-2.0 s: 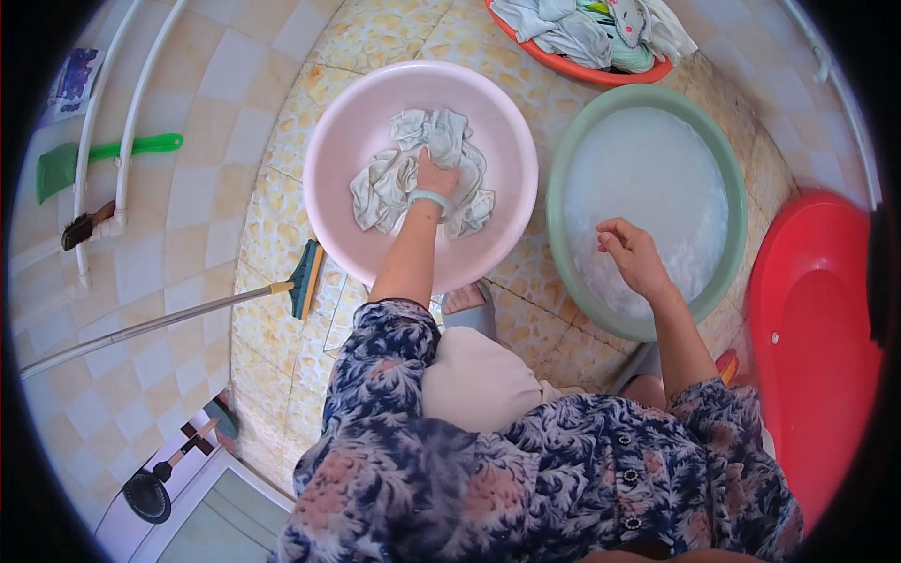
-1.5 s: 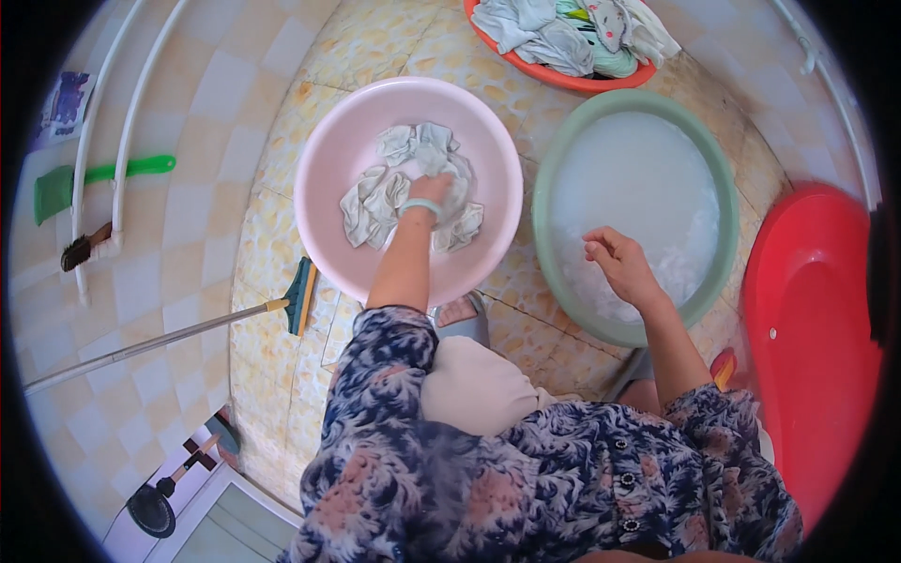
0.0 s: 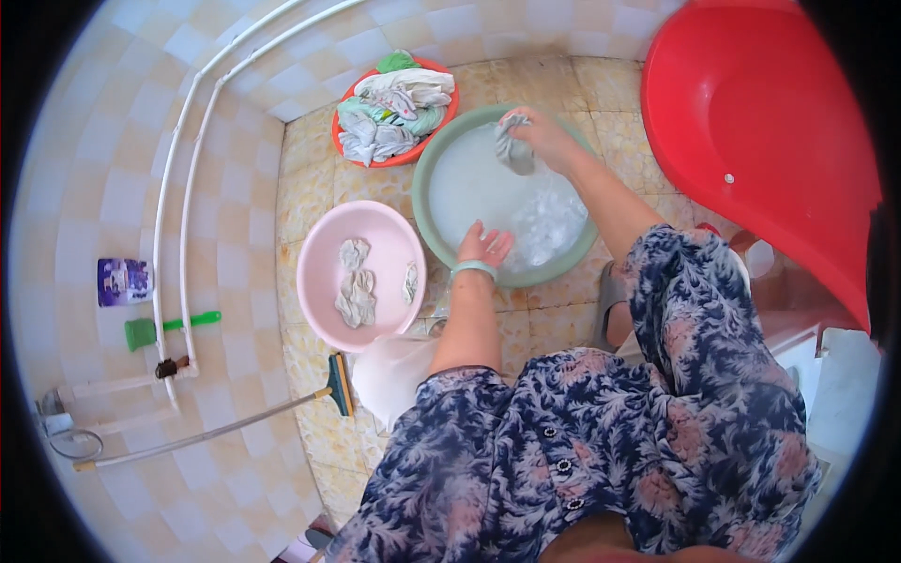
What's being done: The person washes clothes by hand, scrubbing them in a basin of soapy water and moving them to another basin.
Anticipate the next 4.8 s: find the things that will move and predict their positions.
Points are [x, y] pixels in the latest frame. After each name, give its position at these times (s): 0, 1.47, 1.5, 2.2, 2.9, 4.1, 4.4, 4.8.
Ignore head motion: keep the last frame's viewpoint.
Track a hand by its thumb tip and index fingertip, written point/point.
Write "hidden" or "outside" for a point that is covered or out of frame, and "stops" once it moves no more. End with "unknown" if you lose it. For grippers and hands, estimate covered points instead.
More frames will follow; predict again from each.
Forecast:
pale gray socks: [515, 145] [506, 208] [501, 213] [494, 208] [525, 204] [538, 195] [530, 178] [487, 212]
left hand: [478, 218]/[481, 224] [500, 189]/[511, 181] [503, 189]/[515, 182] [488, 200]/[501, 200] [510, 192]/[524, 192] [492, 186]/[505, 179] [490, 203]/[510, 194] [463, 194]/[496, 181]
right hand: [510, 130]/[502, 123] [497, 207]/[503, 199] [499, 209]/[504, 200] [490, 221]/[491, 205] [524, 195]/[525, 184] [559, 147]/[561, 153] [542, 133]/[534, 142] [486, 259]/[494, 249]

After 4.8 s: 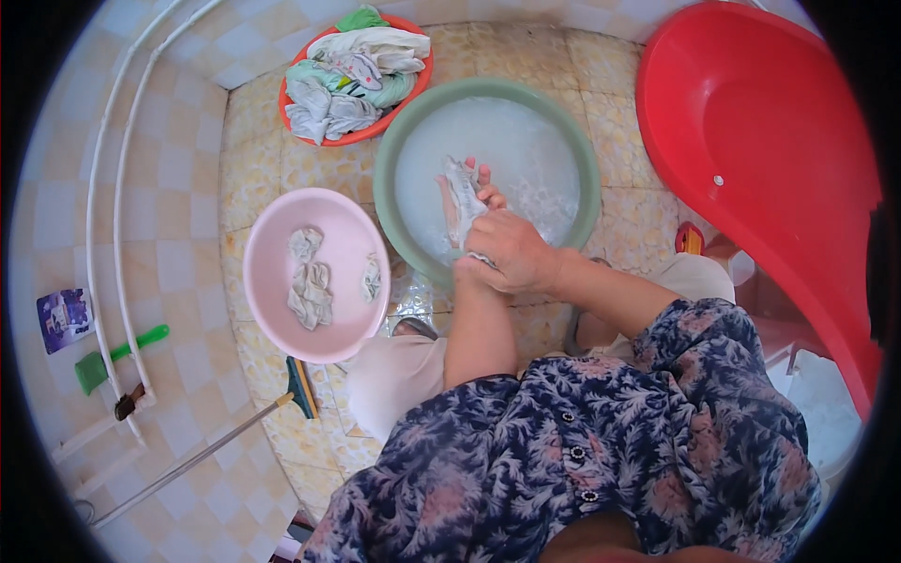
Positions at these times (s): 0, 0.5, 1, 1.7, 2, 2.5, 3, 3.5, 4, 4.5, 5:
pale gray socks: [466, 201] [501, 182] [490, 186] [510, 183] [462, 178] [457, 179] [466, 156] [471, 136] [453, 140] [457, 123] [444, 138]
left hand: [434, 178]/[473, 167] [458, 166]/[484, 158] [472, 168]/[496, 165] [475, 164]/[503, 157] [421, 162]/[448, 146] [418, 148]/[438, 110] [422, 123]/[458, 107] [444, 120]/[461, 103] [395, 115]/[423, 96] [392, 120]/[402, 107] [366, 114]/[387, 94]
right hand: [471, 255]/[478, 244] [515, 140]/[513, 150] [497, 171]/[504, 173] [506, 163]/[513, 163] [512, 174]/[512, 175] [484, 173]/[485, 162] [502, 105]/[496, 117] [510, 95]/[499, 105] [500, 121]/[494, 131] [519, 91]/[509, 97] [509, 117]/[498, 119]

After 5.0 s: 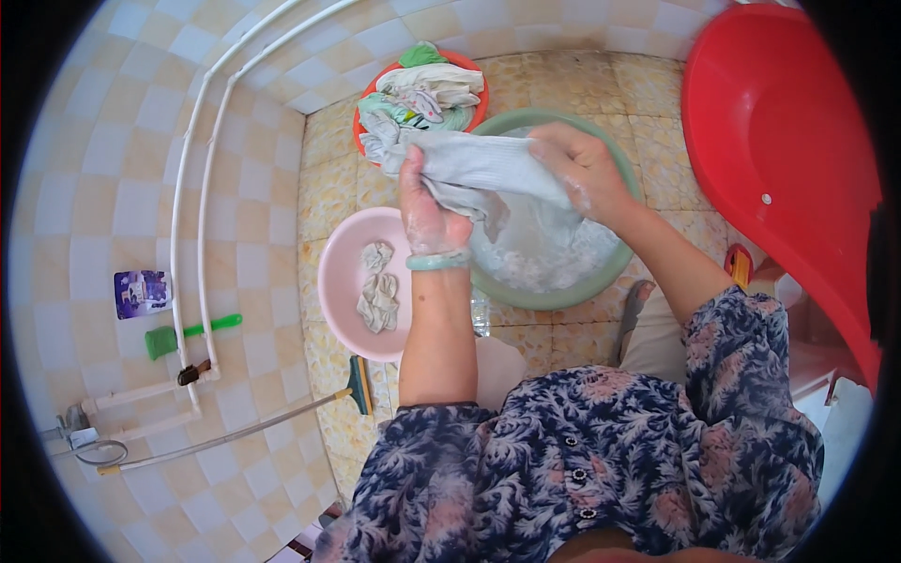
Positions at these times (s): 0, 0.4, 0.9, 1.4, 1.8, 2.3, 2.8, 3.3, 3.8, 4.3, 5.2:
pale gray socks: [480, 169] [481, 160] [512, 172] [521, 164] [523, 172] [507, 170] [504, 192] [533, 199] [558, 155] [544, 150] [542, 212]
left hand: [412, 149]/[431, 130] [412, 145]/[429, 133] [520, 159]/[520, 147] [500, 152]/[495, 141] [489, 156]/[502, 149] [473, 160]/[496, 134] [524, 189]/[526, 141] [529, 195]/[565, 166] [540, 182]/[546, 171] [514, 166]/[520, 135] [509, 152]/[532, 153]
right hand: [537, 147]/[528, 149] [547, 132]/[542, 135] [549, 175]/[526, 145] [538, 137]/[536, 139] [541, 122]/[533, 141] [542, 128]/[526, 133] [540, 185]/[508, 168] [539, 146]/[537, 152] [587, 83]/[582, 88] [592, 92]/[581, 90] [515, 172]/[529, 175]

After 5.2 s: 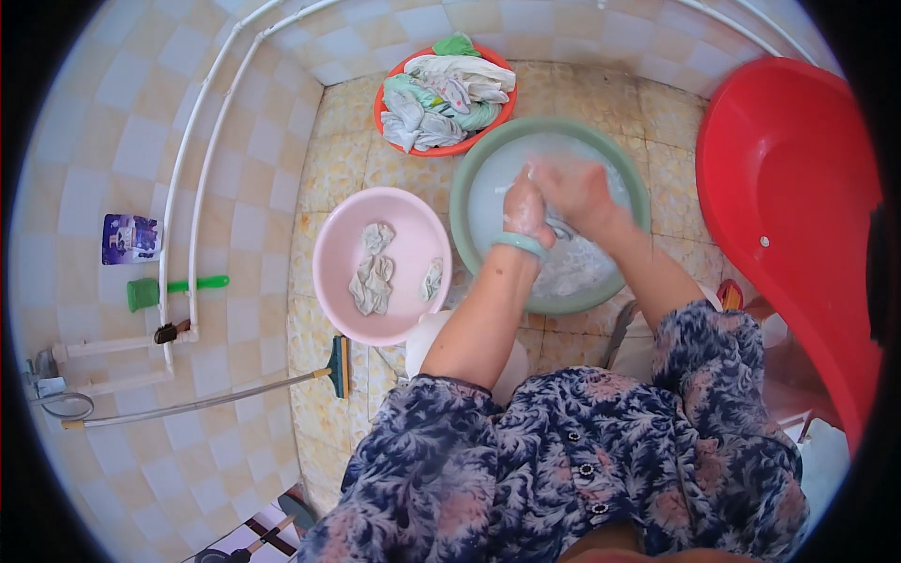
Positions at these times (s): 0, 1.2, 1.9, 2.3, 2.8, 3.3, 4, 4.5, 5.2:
pale gray socks: [553, 220] [553, 215] [556, 218] [550, 218] [519, 185] [501, 163] [512, 171] [536, 166] [543, 183]
left hand: [529, 158]/[550, 163] [549, 173]/[560, 174] [539, 178]/[552, 179] [528, 174]/[544, 178] [510, 149]/[533, 155] [492, 138]/[502, 130] [492, 163]/[499, 145] [514, 155]/[519, 142] [516, 148]/[534, 141]
right hand: [536, 178]/[547, 183] [553, 152]/[550, 147] [549, 155]/[547, 149] [538, 161]/[538, 149] [534, 123]/[533, 127] [531, 103]/[515, 128] [532, 138]/[528, 137] [564, 120]/[555, 124] [548, 120]/[538, 138]

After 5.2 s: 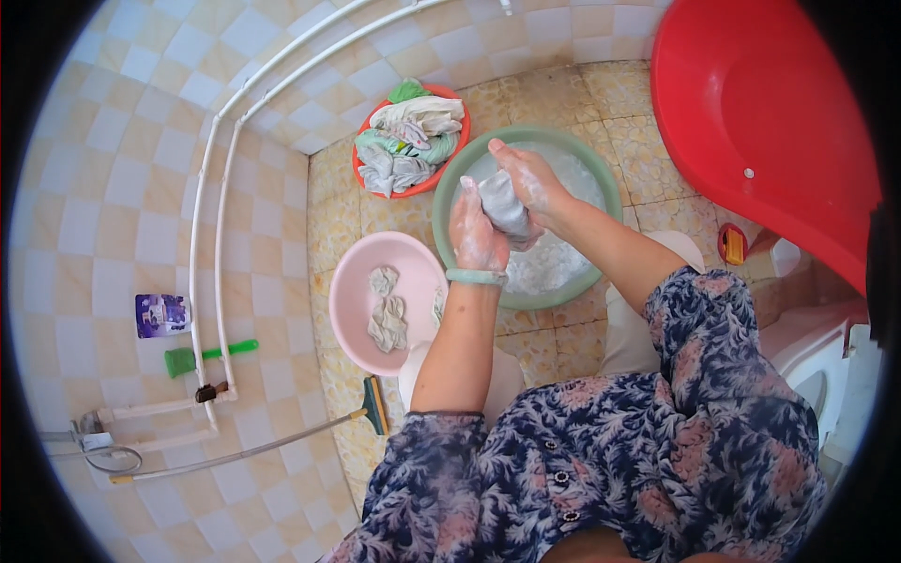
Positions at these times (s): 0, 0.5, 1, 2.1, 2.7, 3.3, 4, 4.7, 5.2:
pale gray socks: [504, 205] [527, 225] hidden [522, 250] [522, 209] [505, 206] hidden hidden [541, 223]
left hand: [470, 179]/[488, 167] [496, 182]/[517, 179] [465, 189]/[487, 186] [493, 197]/[494, 186] [487, 179]/[509, 170] [462, 177]/[494, 171] [483, 193]/[500, 185] [481, 187]/[501, 179] [502, 184]/[519, 183]
right hand: [496, 145]/[490, 164] [495, 181]/[513, 186] [474, 226]/[484, 226] [475, 227]/[478, 216] [526, 139]/[524, 147] [509, 172]/[509, 177] [478, 220]/[479, 208] [483, 209]/[484, 202] [504, 175]/[508, 166]

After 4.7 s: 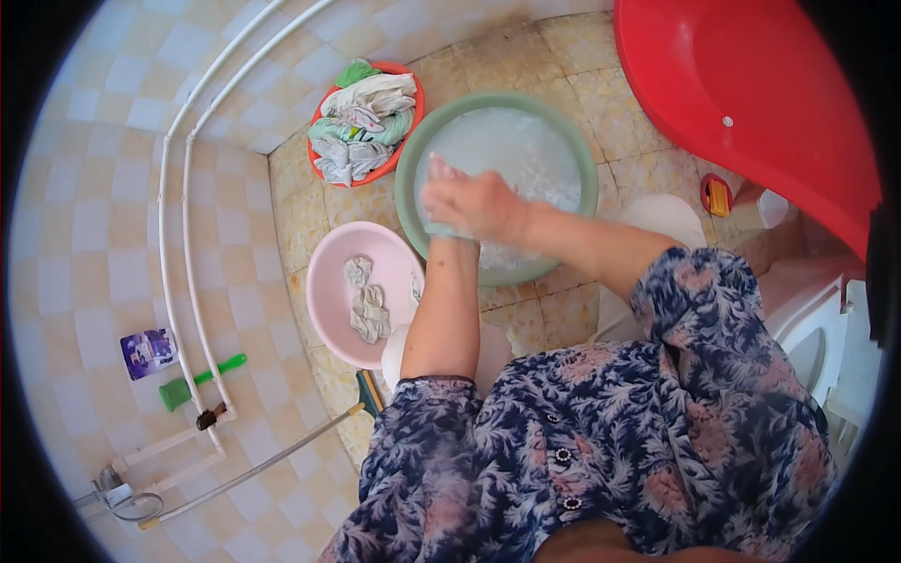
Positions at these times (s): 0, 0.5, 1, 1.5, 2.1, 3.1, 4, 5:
pale gray socks: hidden [514, 183] [502, 198] [490, 214] [480, 182] [469, 181] [484, 158] [485, 169]
left hand: [444, 155]/[464, 143] [467, 150]/[485, 146] [460, 155]/[469, 149] [461, 156]/[479, 149] [428, 145]/[454, 135] [405, 141]/[432, 153] [472, 165]/[463, 135] [448, 140]/[453, 137]
right hand: [447, 176]/[448, 169] [466, 138]/[469, 129] [441, 188]/[438, 174] [455, 157]/[452, 144] [468, 119]/[466, 117] [472, 163]/[469, 157] [488, 123]/[483, 124] [486, 115]/[482, 113]

